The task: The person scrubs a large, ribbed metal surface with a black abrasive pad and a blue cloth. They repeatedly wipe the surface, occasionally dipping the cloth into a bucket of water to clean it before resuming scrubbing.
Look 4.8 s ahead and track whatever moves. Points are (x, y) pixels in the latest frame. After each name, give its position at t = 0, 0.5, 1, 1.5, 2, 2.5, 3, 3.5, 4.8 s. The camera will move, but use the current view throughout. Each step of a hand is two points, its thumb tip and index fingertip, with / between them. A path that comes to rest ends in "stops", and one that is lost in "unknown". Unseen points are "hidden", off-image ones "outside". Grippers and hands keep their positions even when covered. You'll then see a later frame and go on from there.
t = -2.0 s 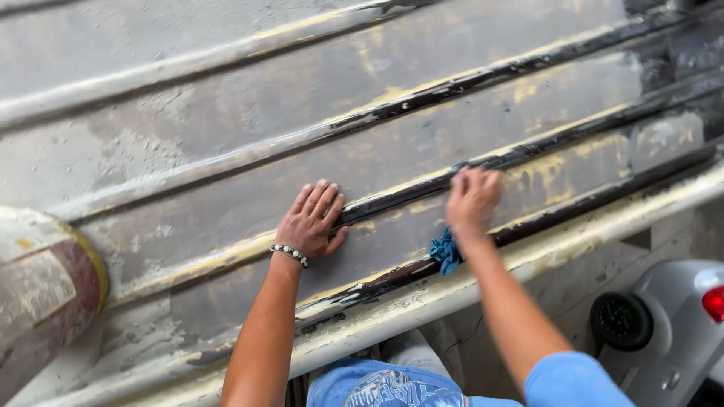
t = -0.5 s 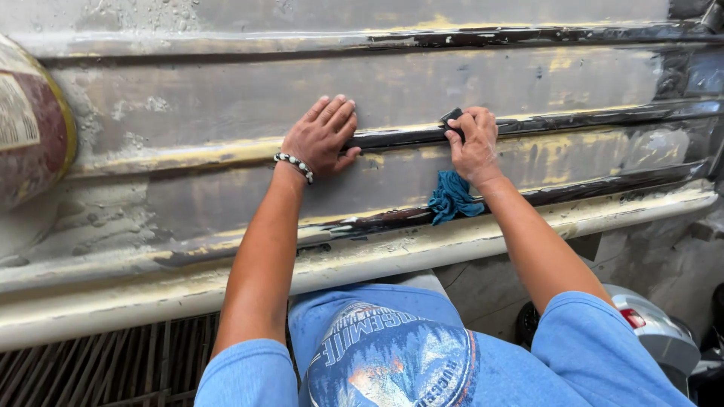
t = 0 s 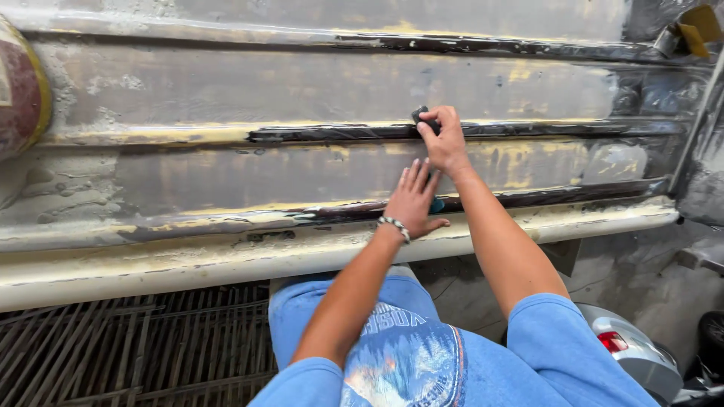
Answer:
black abrasive pad: (424, 118) (434, 210) (414, 210) (395, 210) (328, 230) (288, 242) (238, 246) (234, 246) (246, 253)
blue cloth: (436, 205) (349, 204) (254, 203) (316, 204) (267, 221) (189, 223) (184, 223) (181, 223) (170, 226)
left hand: (447, 224)/(437, 169) (313, 212)/(322, 192) (266, 201)/(255, 182) (315, 202)/(313, 182) (278, 217)/(257, 196) (202, 210)/(178, 198) (205, 210)/(179, 194) (200, 211)/(178, 196) (190, 214)/(167, 200)
right hand: (419, 129)/(422, 119) (434, 214)/(436, 193) (368, 228)/(359, 215) (399, 223)/(395, 211) (343, 243)/(323, 239) (299, 252)/(277, 249) (256, 257)/(231, 257) (249, 257)/(224, 256) (259, 262)/(234, 267)

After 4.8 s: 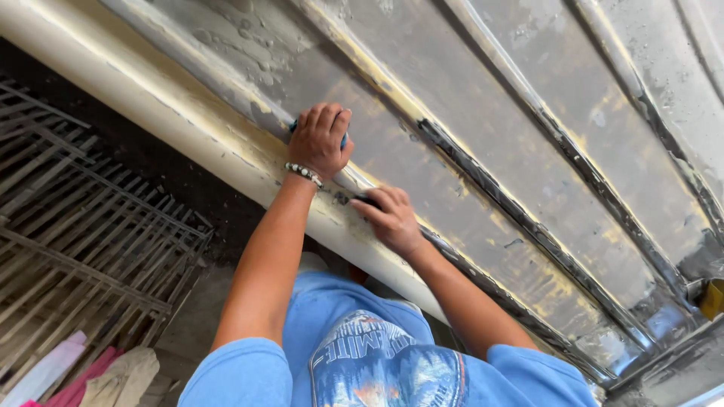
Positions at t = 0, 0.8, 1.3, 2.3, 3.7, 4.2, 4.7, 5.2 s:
black abrasive pad: (365, 202) (404, 219) (407, 191) hidden hidden (392, 114) (411, 228) (414, 234)
blue cloth: (337, 137) (333, 128) (443, 205) outside outside (447, 172) (420, 258) (357, 210)
left hand: (347, 138)/(347, 114) (343, 135)/(335, 105) (414, 217)/(404, 207) outside outside (439, 187)/(452, 148) (411, 263)/(427, 242) (350, 197)/(358, 186)
right hand: (365, 216)/(351, 207) (399, 227)/(407, 200) (422, 191)/(407, 179) outside outside (428, 121)/(407, 110) (402, 237)/(407, 218) (417, 236)/(423, 215)

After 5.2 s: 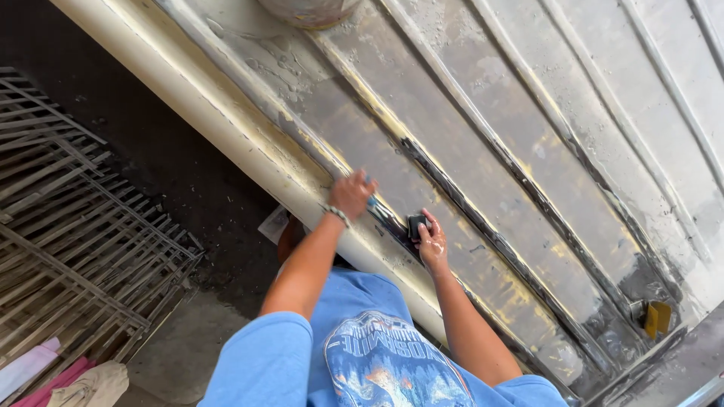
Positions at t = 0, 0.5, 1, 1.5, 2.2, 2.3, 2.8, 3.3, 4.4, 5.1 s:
black abrasive pad: (417, 227) (391, 204) (367, 192) (348, 169) (375, 202) (348, 177) (356, 181) (355, 165) (375, 189) (372, 198)
blue cloth: (370, 201) (358, 130) (351, 134) (350, 132) (351, 134) (347, 132) (347, 126) (354, 127) (351, 118) (350, 117)
left hand: (365, 190)/(372, 181) (349, 129)/(357, 116) (357, 143)/(367, 126) (358, 153)/(364, 122) (356, 150)/(361, 121) (355, 150)/(360, 120) (357, 149)/(361, 117) (364, 141)/(365, 110) (360, 135)/(363, 107) (359, 135)/(362, 106)
right hand: (420, 228)/(425, 212) (389, 210)/(389, 188) (366, 199)/(367, 184) (354, 183)/(353, 167) (370, 203)/(368, 189) (351, 190)/(349, 174) (359, 191)/(358, 174) (357, 176)/(357, 157) (371, 195)/(375, 182) (367, 198)/(373, 186)

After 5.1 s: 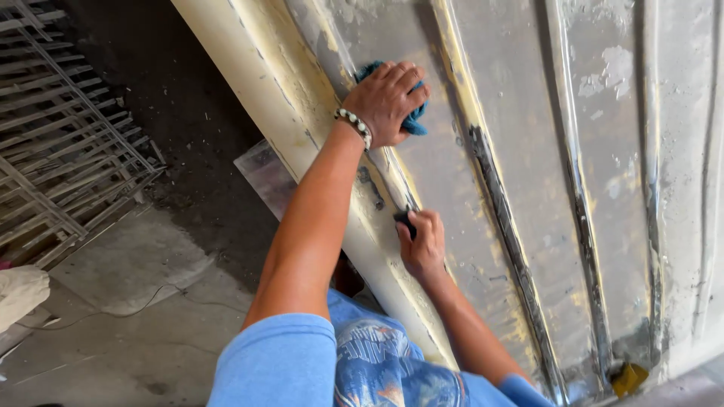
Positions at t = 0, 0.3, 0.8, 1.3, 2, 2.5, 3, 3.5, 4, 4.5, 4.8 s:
black abrasive pad: (405, 222) (393, 197) (401, 212) (385, 172) (394, 187) (385, 168) (401, 211) (382, 162) (387, 180) (412, 233) (397, 211)
left hand: (409, 130)/(426, 91) (407, 130)/(425, 92) (413, 129)/(429, 87) (408, 124)/(421, 92) (425, 123)/(409, 100) (418, 117)/(407, 100) (416, 117)/(409, 93) (413, 122)/(408, 93) (415, 118)/(404, 93) stops
right hand: (398, 218)/(411, 208) (389, 201)/(402, 189) (394, 205)/(405, 195) (377, 177)/(392, 164) (385, 187)/(397, 176) (378, 176)/(394, 165) (395, 214)/(406, 204) (374, 165)/(387, 152) (378, 182)/(394, 168) (402, 229)/(417, 219) (389, 215)/(404, 205)

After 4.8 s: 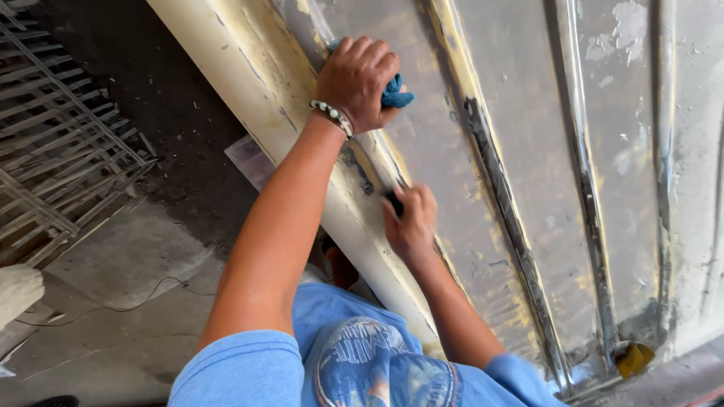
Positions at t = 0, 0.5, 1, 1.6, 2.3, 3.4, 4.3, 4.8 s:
black abrasive pad: (395, 201) (407, 210) (403, 176) (404, 193) (392, 173) (456, 253) (421, 131) (416, 131)
blue cloth: (390, 89) (391, 87) (398, 89) (392, 89) (391, 94) (390, 97) (393, 122) (391, 126)
left hand: (408, 97)/(396, 69) (404, 91)/(391, 66) (404, 94)/(390, 71) (403, 90)/(388, 67) (401, 97)/(391, 72) (395, 98)/(392, 75) (405, 121)/(417, 93) (397, 131)/(411, 96)
right hand: (386, 206)/(401, 195) (398, 210)/(414, 198) (393, 181)/(406, 167) (396, 198)/(407, 183) (381, 185)/(395, 167) (446, 259)/(461, 246) (406, 139)/(417, 118) (402, 147)/(416, 116)

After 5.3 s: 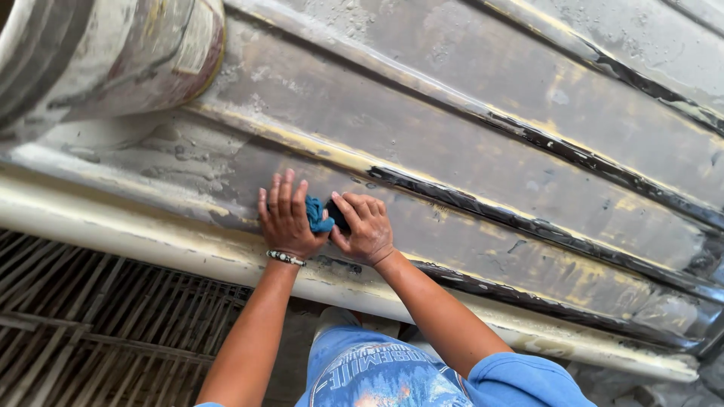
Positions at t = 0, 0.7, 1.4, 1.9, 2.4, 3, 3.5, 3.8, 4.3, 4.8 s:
black abrasive pad: (338, 214) (328, 185) (437, 207) (375, 176) (312, 164) (334, 161) (338, 167) (275, 137) (318, 149) (356, 170)
blue cloth: (316, 215) (362, 205) (366, 207) (365, 210) (347, 212) (347, 205) (343, 203) (333, 192) (335, 193) (339, 196)
left hand: (324, 209)/(303, 180) (369, 199)/(364, 185) (371, 197)/(356, 175) (374, 208)/(331, 163) (364, 218)/(310, 177) (355, 210)/(306, 172) (354, 211)/(303, 172) (346, 206)/(304, 170) (345, 204)/(301, 170) (348, 208)/(306, 173)
right hand: (334, 227)/(333, 196) (336, 197)/(341, 170) (431, 211)/(433, 189) (378, 185)/(367, 172) (320, 176)/(300, 164) (341, 174)/(321, 164) (346, 180)/(327, 171) (289, 155)/(266, 143) (328, 165)/(314, 150) (362, 179)/(349, 161)

